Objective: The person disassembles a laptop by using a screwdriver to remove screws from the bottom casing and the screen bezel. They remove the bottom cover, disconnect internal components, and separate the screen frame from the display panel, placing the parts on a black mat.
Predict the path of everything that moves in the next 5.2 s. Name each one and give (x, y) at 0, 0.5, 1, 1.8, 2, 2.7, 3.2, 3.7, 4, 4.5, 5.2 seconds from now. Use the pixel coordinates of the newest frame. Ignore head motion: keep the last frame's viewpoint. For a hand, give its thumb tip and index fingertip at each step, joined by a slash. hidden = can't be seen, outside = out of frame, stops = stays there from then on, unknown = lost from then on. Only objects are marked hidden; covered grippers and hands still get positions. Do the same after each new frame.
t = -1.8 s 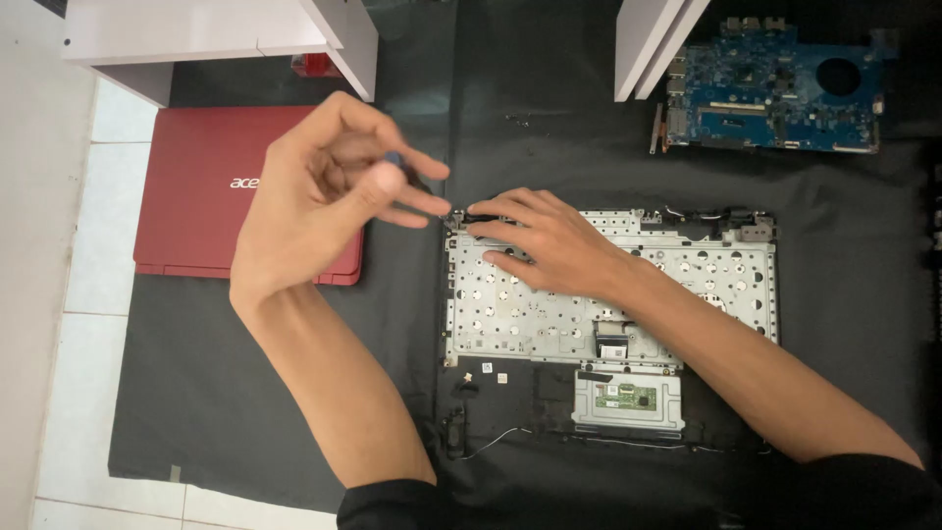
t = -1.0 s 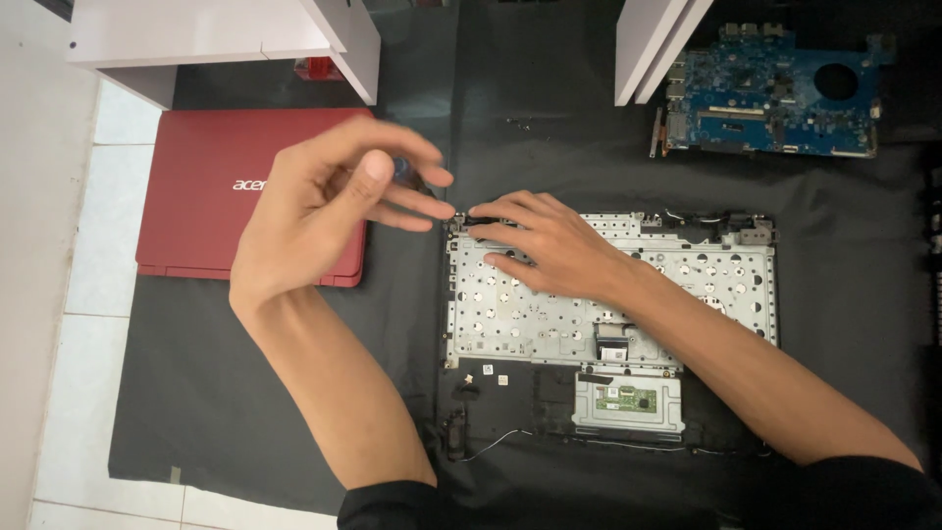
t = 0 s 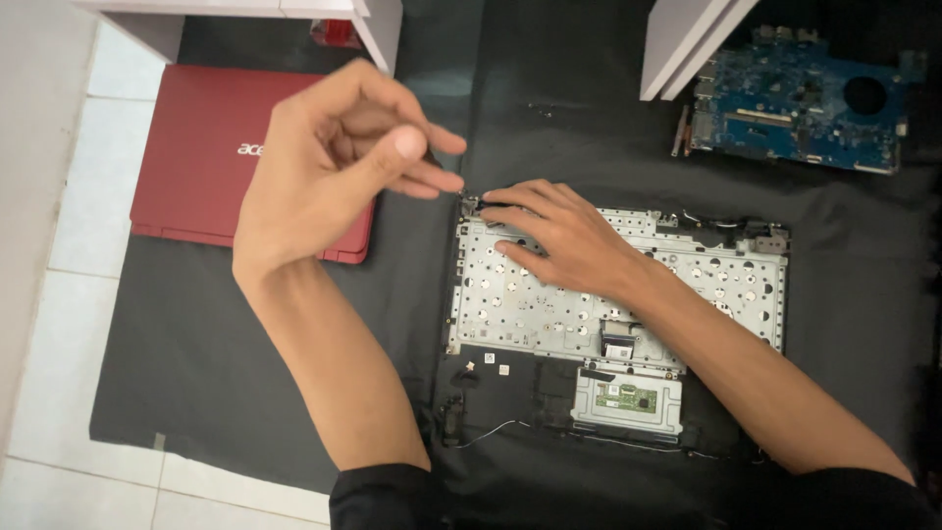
blue-capped black precision screwdriver: (431, 158) (437, 143) (393, 114) (472, 110) (648, 167) outside outside outside outside outside outside
left hand: (418, 134)/(417, 126) (410, 95)/(425, 98) (338, 72)/(361, 76) (440, 73)/(447, 77) (628, 125)/(623, 134) outside outside outside outside outside outside
right hand: (499, 252)/(486, 220) (505, 228)/(516, 210) (554, 171)/(560, 164) (710, 242)/(721, 211) (780, 274)/(813, 228) (803, 280)/(816, 240) (816, 279)/(819, 237) (811, 281)/(817, 239) stops

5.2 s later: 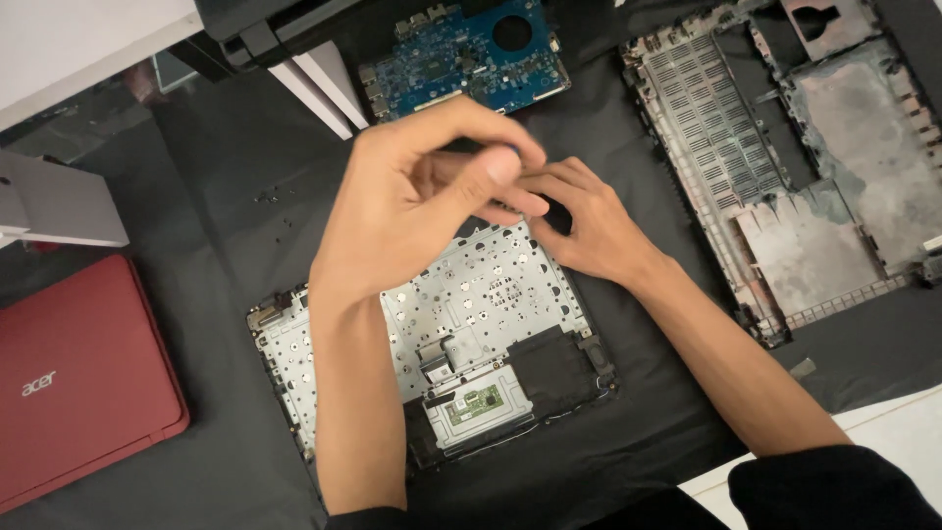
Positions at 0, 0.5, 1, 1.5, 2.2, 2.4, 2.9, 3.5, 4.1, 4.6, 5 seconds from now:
blue-capped black precision screwdriver: (485, 156) (487, 169) (495, 175) (489, 184) (482, 183) (491, 186) (473, 167) (156, 253) (13, 281) (370, 180) (497, 149)
left hand: (504, 158)/(523, 150) (502, 173)/(492, 162) (482, 159)/(517, 156) (499, 196)/(494, 169) (490, 190)/(492, 173) (482, 171)/(515, 165) (474, 175)/(478, 160) (63, 288)/(126, 224) outside (306, 143)/(337, 132) (486, 109)/(494, 108)
right hand: (535, 221)/(516, 188) (535, 223)/(520, 183) (525, 222)/(514, 187) (529, 227)/(519, 186) (525, 227)/(514, 199) (526, 227)/(519, 204) (523, 227)/(515, 201) (464, 240)/(461, 228) (312, 221)/(284, 209) (536, 229)/(527, 181) (536, 218)/(534, 181)

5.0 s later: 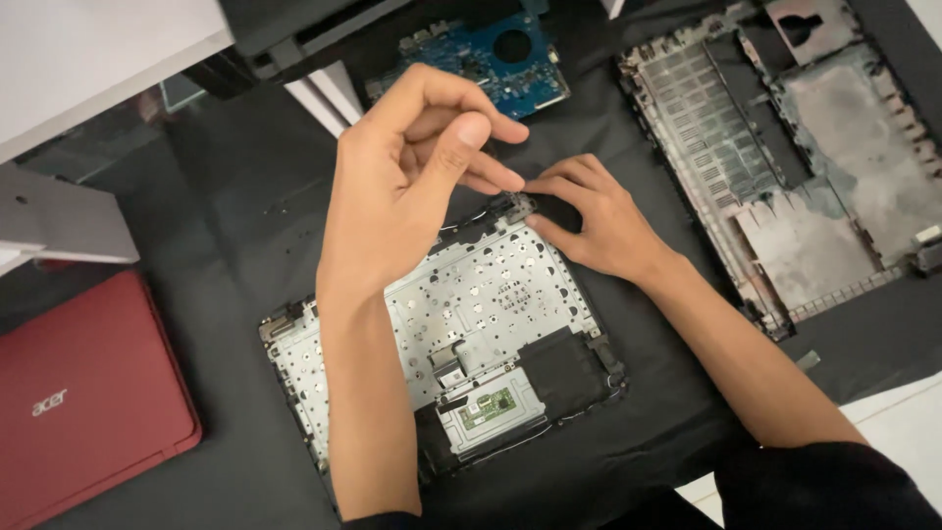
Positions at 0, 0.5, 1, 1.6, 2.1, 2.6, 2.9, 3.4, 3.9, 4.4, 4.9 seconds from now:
blue-capped black precision screwdriver: (490, 155) (508, 159) (527, 153) (517, 161) (517, 163) (518, 165) (524, 174) (516, 169) (504, 183) (510, 184) (494, 167)
left hand: (478, 117)/(487, 116) (500, 126)/(508, 119) (544, 157)/(526, 161) (533, 163)/(518, 152) (513, 152)/(541, 147) (522, 176)/(537, 163) (519, 162)/(548, 158) (516, 168)/(540, 157) (523, 194)/(524, 174) (525, 195)/(523, 160) (501, 177)/(504, 164)

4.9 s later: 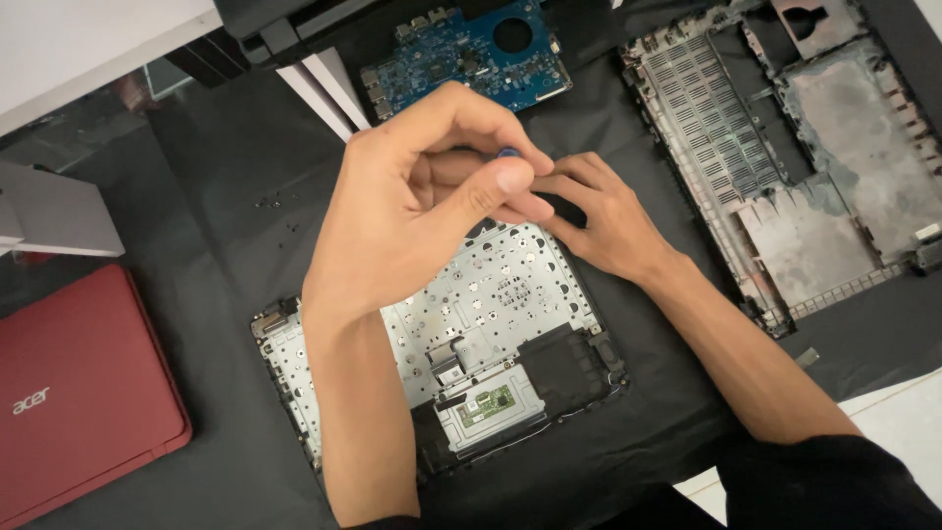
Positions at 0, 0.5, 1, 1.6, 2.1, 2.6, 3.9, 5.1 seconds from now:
blue-capped black precision screwdriver: (508, 156) (335, 213) outside (326, 178) (510, 143) (520, 144) (543, 134) (536, 154)
left hand: (516, 167)/(518, 154) (304, 211)/(314, 168) outside (221, 150)/(262, 126) (504, 104)/(511, 105) (514, 107)/(528, 104) (565, 136)/(536, 135) (569, 160)/(545, 144)
right hand: (537, 219)/(533, 184) (521, 220)/(516, 207) (288, 226)/(285, 218) (542, 208)/(533, 166) (537, 216)/(536, 179) (534, 213)/(534, 181) (534, 216)/(535, 183) (545, 217)/(539, 179)

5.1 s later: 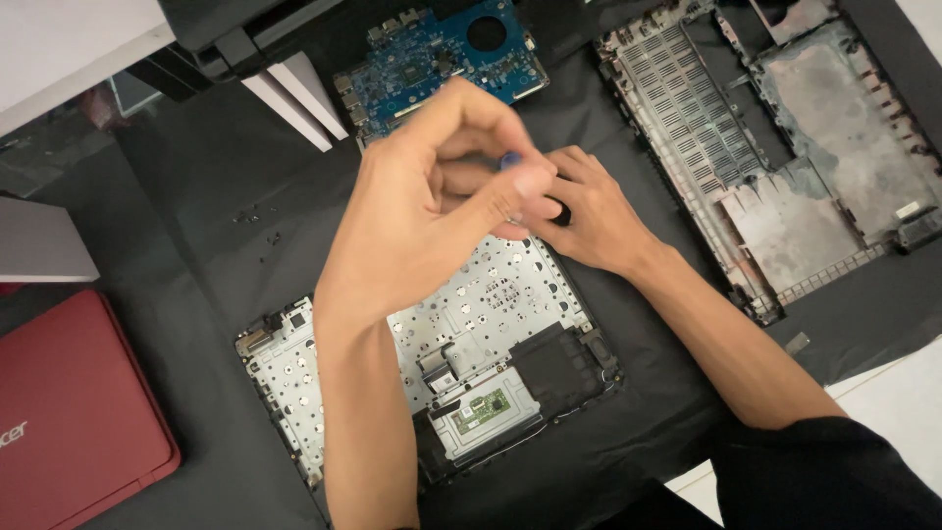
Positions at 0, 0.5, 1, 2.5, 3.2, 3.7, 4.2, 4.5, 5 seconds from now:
blue-capped black precision screwdriver: (509, 162) hidden hidden hidden (492, 167) (486, 175) (466, 168) (433, 178) outside
left hand: (541, 167)/(518, 151) (530, 166)/(541, 152) (520, 161)/(533, 170) (531, 176)/(539, 161) (519, 183)/(508, 170) (526, 192)/(487, 170) (504, 170)/(476, 156) (456, 183)/(427, 171) outside
right hand: (528, 220)/(520, 182) (529, 222)/(524, 186) (527, 221)/(524, 187) (526, 222)/(523, 186) (522, 220)/(520, 184) (518, 220)/(521, 189) (521, 217)/(524, 193) (525, 211)/(525, 200) (356, 248)/(357, 237)

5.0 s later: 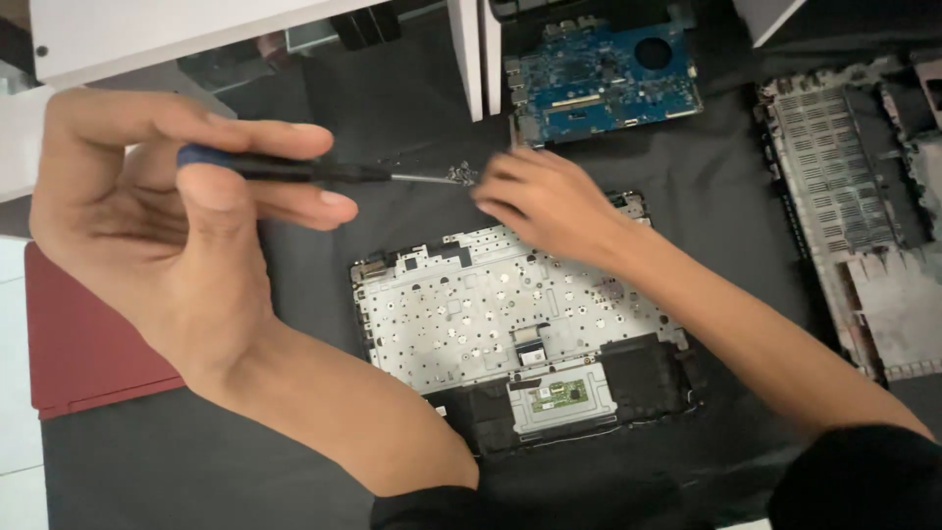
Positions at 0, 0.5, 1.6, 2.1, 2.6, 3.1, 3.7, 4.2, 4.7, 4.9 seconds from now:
blue-capped black precision screwdriver: (309, 171) (275, 179) (290, 300) (456, 352) (474, 345) (482, 348) (509, 347) (506, 363) (511, 367) (513, 369)
left hand: (223, 179)/(230, 148) (174, 193)/(198, 163) (280, 315)/(286, 301) (446, 327)/(428, 317) (479, 330)/(463, 320) (488, 336)/(472, 320) (523, 360)/(503, 340) (516, 349)/(477, 354) (479, 419)/(511, 371) (494, 399)/(493, 378)
right hand: (487, 207)/(492, 198) (461, 189)/(443, 168) (607, 278)/(600, 256) (560, 425)/(544, 358) (562, 438)/(554, 374) (563, 437)/(555, 380) (562, 436)/(554, 376) (559, 436)/(539, 365) stops

